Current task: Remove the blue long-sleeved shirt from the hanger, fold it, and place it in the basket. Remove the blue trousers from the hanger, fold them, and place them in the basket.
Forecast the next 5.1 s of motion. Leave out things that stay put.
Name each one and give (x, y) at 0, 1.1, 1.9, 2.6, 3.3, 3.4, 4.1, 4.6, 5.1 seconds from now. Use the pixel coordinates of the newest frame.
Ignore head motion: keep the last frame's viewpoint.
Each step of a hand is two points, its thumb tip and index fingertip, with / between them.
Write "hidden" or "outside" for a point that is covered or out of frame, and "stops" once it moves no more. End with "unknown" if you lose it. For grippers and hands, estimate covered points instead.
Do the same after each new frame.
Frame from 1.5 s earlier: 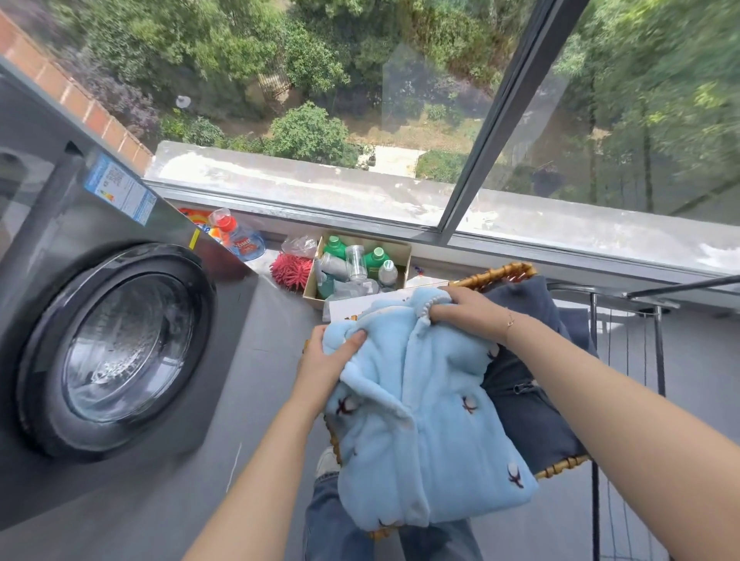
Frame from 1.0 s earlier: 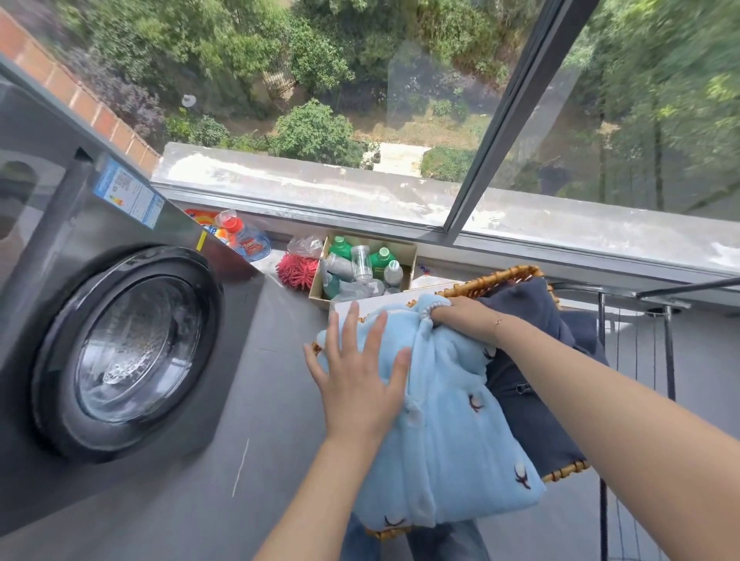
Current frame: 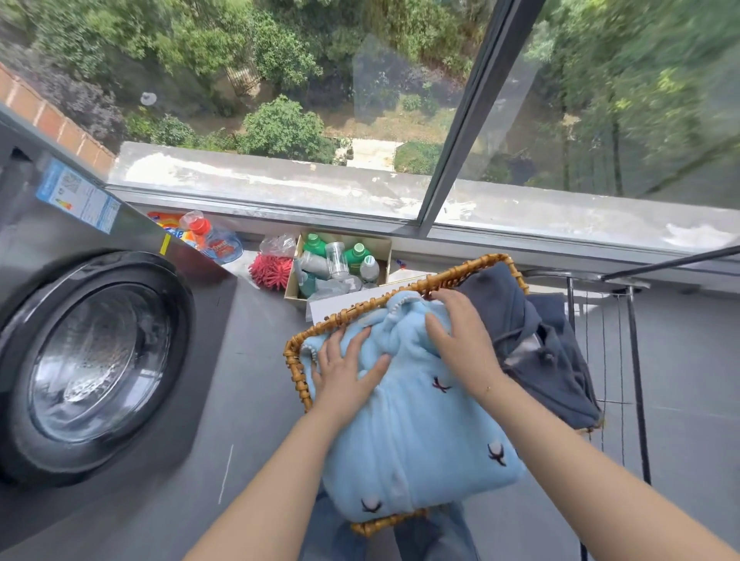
light blue fleece shirt: (410, 416) (406, 409) (394, 408) (397, 400) (405, 402) (404, 403) (440, 455) hidden hidden
left hand: (387, 355)/(368, 328) (420, 517)/(377, 399) (409, 489)/(393, 403) (428, 419)/(388, 346) (429, 418)/(419, 331) (428, 417)/(416, 330) (458, 398)/(460, 358) outside unknown
right hand: (429, 318)/(428, 306) (475, 477)/(484, 443) (486, 397)/(472, 382) (417, 307)/(411, 324) (432, 313)/(430, 325) (430, 315)/(429, 320) (565, 346)/(541, 331) unknown

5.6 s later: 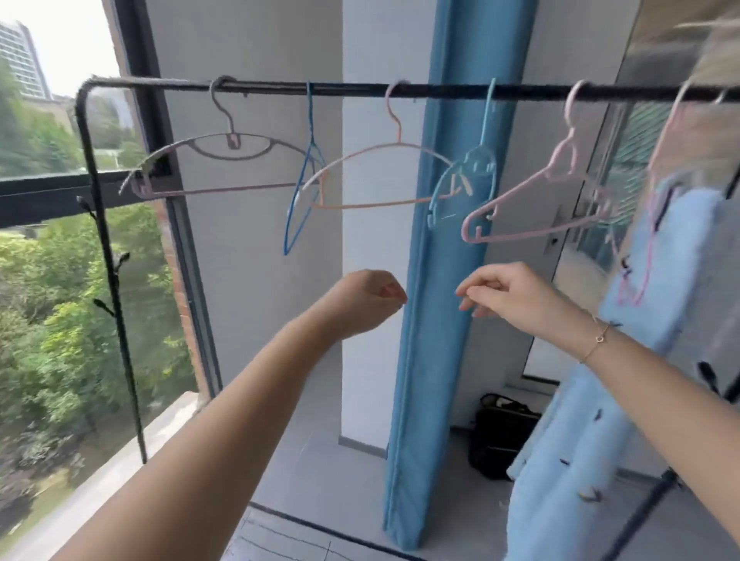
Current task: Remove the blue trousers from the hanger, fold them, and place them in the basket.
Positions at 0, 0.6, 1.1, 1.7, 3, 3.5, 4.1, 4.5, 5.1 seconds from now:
light blue fleece trousers: (601, 393) (601, 393) (589, 350) (544, 344) (557, 367) (527, 401) (476, 377) (451, 411) (387, 441)
grey curved hanger: hidden outside (739, 178) (702, 181) (711, 188) (681, 174) (690, 129) stops
left hand: (391, 300)/(405, 304) (620, 228)/(642, 232) outside (714, 239)/(691, 230) (617, 306)/(592, 301) (629, 363)/(578, 358) (531, 251)/(553, 249) (464, 312)/(489, 306) (459, 351)/(461, 345)
right hand: (470, 292)/(457, 299) outside outside/(727, 194) (684, 174)/(696, 187) (656, 179)/(652, 203) (672, 129)/(689, 148) (666, 266)/(649, 274) (585, 331)/(601, 316) (487, 387)/(496, 350)

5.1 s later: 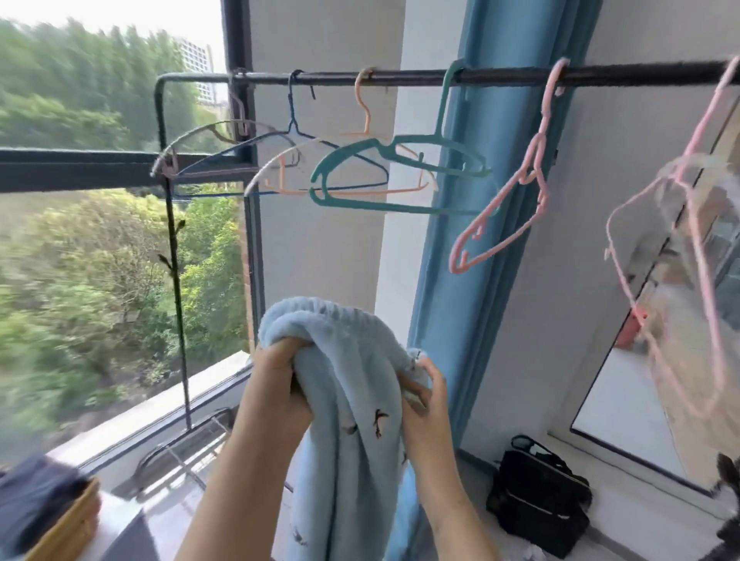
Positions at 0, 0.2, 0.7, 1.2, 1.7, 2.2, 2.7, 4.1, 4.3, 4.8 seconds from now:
light blue fleece trousers: (347, 434) (286, 445) outside outside hidden hidden hidden hidden hidden hidden
left hand: (324, 330)/(327, 324) (258, 337)/(257, 338) outside unknown
right hand: (391, 385)/(411, 352) (329, 408)/(351, 365) (56, 466)/(83, 472) outside unknown

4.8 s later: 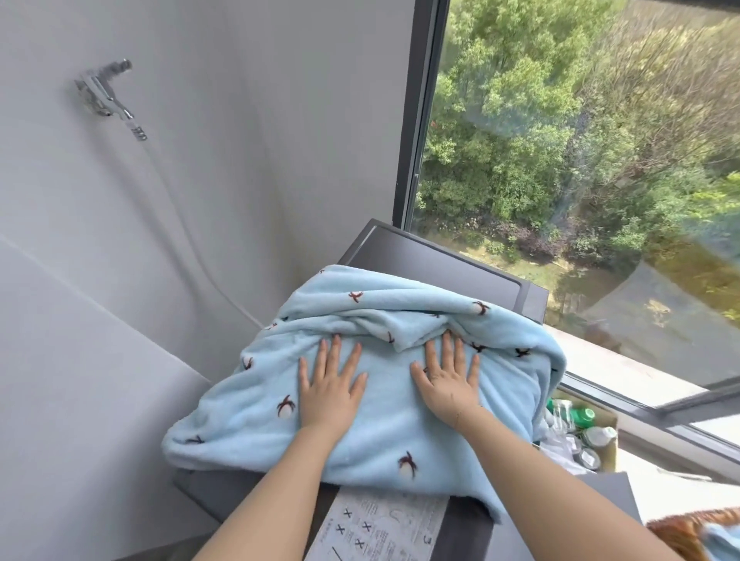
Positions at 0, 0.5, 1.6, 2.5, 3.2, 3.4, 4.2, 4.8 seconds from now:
light blue fleece trousers: (382, 382) (375, 411) (366, 435) (368, 435) (364, 436) (357, 433) (356, 431) (345, 448)
left hand: (360, 371)/(352, 358) (347, 414)/(343, 391) outside/(322, 497) (267, 497)/(330, 490) (280, 437)/(278, 455) (241, 482)/(231, 492) (256, 457)/(256, 471) (226, 500)/(246, 464)
right hand: (416, 363)/(432, 334) (418, 452)/(428, 424) outside outside outside outside (479, 545)/(466, 550) outside

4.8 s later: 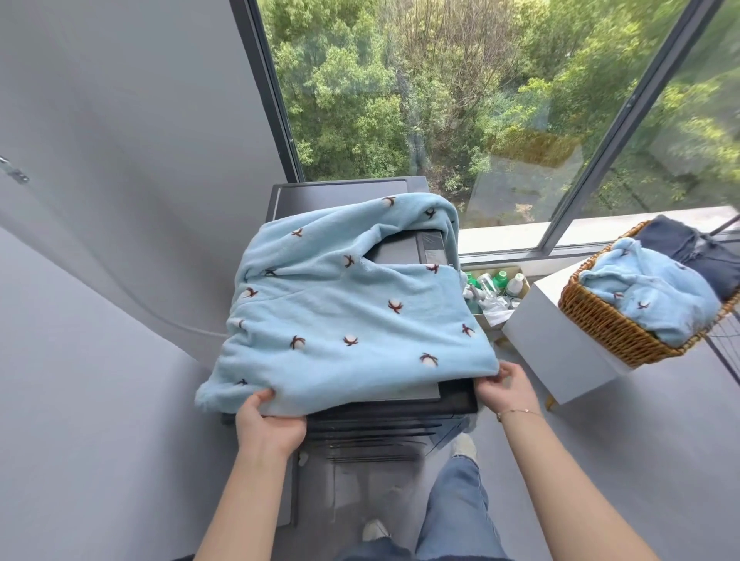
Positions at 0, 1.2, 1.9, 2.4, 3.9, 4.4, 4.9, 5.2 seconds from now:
light blue fleece trousers: (353, 307) (339, 330) (362, 313) (363, 309) (354, 357) (349, 351) stops
left hand: (288, 376)/(287, 362) (300, 359)/(282, 333) (304, 273)/(306, 261) (303, 253)/(305, 241) (268, 328)/(242, 350) (224, 345)/(239, 330) (250, 350)/(254, 342) (272, 353)/(263, 344)
right hand: (482, 360)/(502, 365) (422, 346)/(422, 329) (408, 250)/(400, 251) (423, 217)/(406, 220) (449, 302)/(462, 317) (502, 358)/(509, 357) (479, 369)/(485, 365) (462, 376)/(457, 378)

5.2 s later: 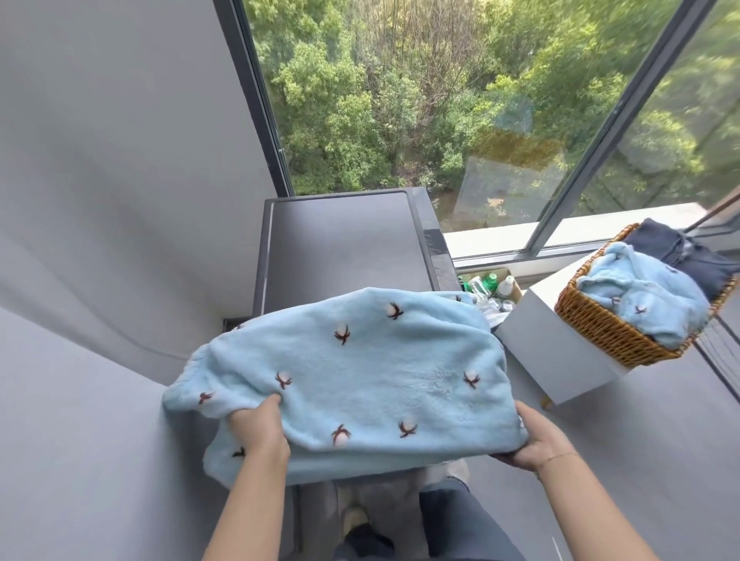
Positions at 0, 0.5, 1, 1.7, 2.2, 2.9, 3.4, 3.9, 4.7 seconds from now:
light blue fleece trousers: (364, 382) (361, 378) (365, 331) (335, 293) (346, 296) (343, 289) (349, 288) (358, 282) (360, 295)
left hand: (277, 394)/(266, 385) (281, 382)/(260, 379) (299, 393)/(285, 406) (358, 425)/(353, 472) (358, 435)/(371, 472) (367, 427)/(372, 473) (363, 428)/(365, 452) (325, 492)/(307, 475) (403, 518)/(392, 513)
right hand: (484, 406)/(479, 409) (469, 406)/(462, 406) (461, 266)/(461, 257) (324, 196)/(319, 193) (352, 191)/(351, 220) (353, 181)/(375, 185) (373, 190)/(390, 181) (381, 289)/(409, 301) (415, 291)/(440, 301)

